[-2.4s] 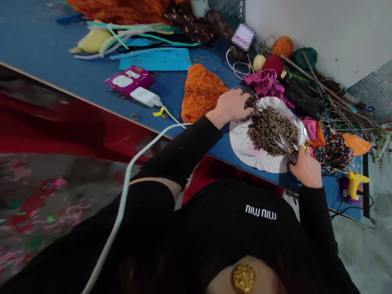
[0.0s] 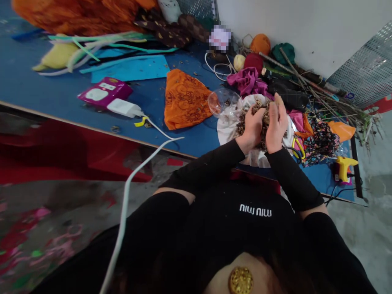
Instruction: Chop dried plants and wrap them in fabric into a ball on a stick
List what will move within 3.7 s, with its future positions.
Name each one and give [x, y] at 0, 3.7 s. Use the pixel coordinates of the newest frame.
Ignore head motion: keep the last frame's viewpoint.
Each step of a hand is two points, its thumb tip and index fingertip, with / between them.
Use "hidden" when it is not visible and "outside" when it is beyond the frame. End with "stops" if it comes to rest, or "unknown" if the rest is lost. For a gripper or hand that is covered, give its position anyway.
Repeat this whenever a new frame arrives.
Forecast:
left hand: [264, 108]/[262, 106] [267, 104]/[273, 113]
right hand: [269, 105]/[267, 92] [278, 105]/[267, 116]

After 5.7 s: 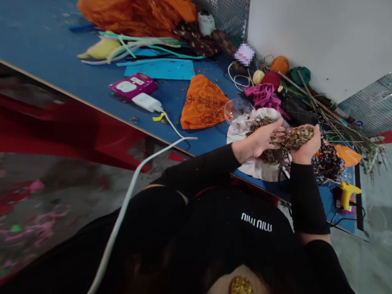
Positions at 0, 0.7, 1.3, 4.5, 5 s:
clear plastic container: [238, 110] [255, 100] [202, 52] [201, 66] [201, 66]
clump of chopped dried plants: [297, 136] [309, 151] [306, 152] [300, 151] [300, 151]
left hand: [284, 121]/[286, 130] [245, 107]/[246, 105] [183, 49]/[185, 52] [244, 109]/[246, 109] [260, 126]/[266, 129]
right hand: [319, 125]/[304, 130] [321, 142]/[316, 143] [317, 141]/[312, 144] [314, 138]/[307, 142] [312, 137]/[304, 143]

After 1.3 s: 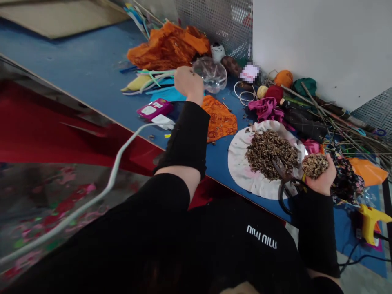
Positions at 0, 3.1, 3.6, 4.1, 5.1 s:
clear plastic container: [210, 75] [210, 88] stops
clump of chopped dried plants: [315, 166] [308, 165] [308, 165] [295, 159] [265, 146]
left hand: [194, 75]/[196, 77] [248, 122]/[250, 122] [263, 138]/[269, 142] unknown
right hand: [328, 153]/[321, 157] [323, 150]/[315, 155] [321, 149]/[311, 156] unknown

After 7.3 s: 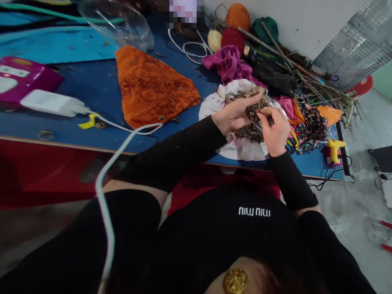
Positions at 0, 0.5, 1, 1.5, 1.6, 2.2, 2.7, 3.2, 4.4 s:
black-handled scissors: [261, 131] [261, 131] [261, 131] [261, 131] [261, 131] [261, 131] [275, 141] [292, 143] [276, 113]
clump of chopped dried plants: [257, 105] [256, 104] [257, 107] [257, 106] [257, 104] [251, 96] [247, 92] [243, 90] [245, 111]
left hand: [263, 93]/[262, 97] [263, 93]/[260, 98] [268, 99]/[264, 102] [266, 108]/[266, 105] [265, 107]/[265, 104] [258, 97]/[254, 91] [253, 91]/[253, 89] [253, 92]/[248, 87] [258, 113]/[251, 104]
right hand: [258, 112]/[258, 114] [260, 112]/[257, 115] [267, 111]/[265, 112] [274, 109]/[269, 110] [277, 111]/[273, 111] [315, 133]/[312, 131] [280, 154]/[282, 133] [297, 153]/[291, 134] [263, 133]/[266, 120]

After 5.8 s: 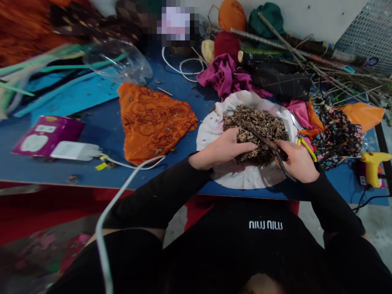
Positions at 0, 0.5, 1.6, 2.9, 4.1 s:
clump of chopped dried plants: [250, 139] [249, 130] [248, 142] [250, 141] [251, 130]
left hand: [260, 146]/[261, 140] [260, 138]/[258, 125] [257, 147]/[262, 140] [256, 148]/[257, 141] [256, 145]/[253, 110]
right hand: [277, 154]/[271, 144] [270, 154]/[274, 135] [274, 156]/[270, 142] [275, 154]/[270, 147] [267, 158]/[271, 137]

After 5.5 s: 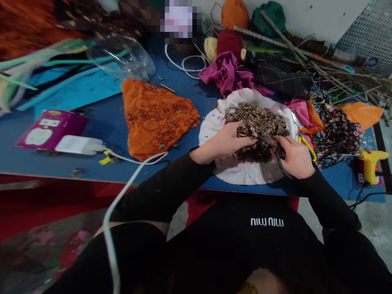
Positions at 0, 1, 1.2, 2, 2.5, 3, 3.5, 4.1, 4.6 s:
left hand: [257, 141]/[258, 135] [260, 145]/[260, 144] [260, 146]/[263, 143] [259, 141]/[261, 131] [262, 141]/[260, 124] [260, 144]/[263, 137] [262, 146]/[265, 139] [259, 149]/[264, 142] [258, 150]/[262, 142]

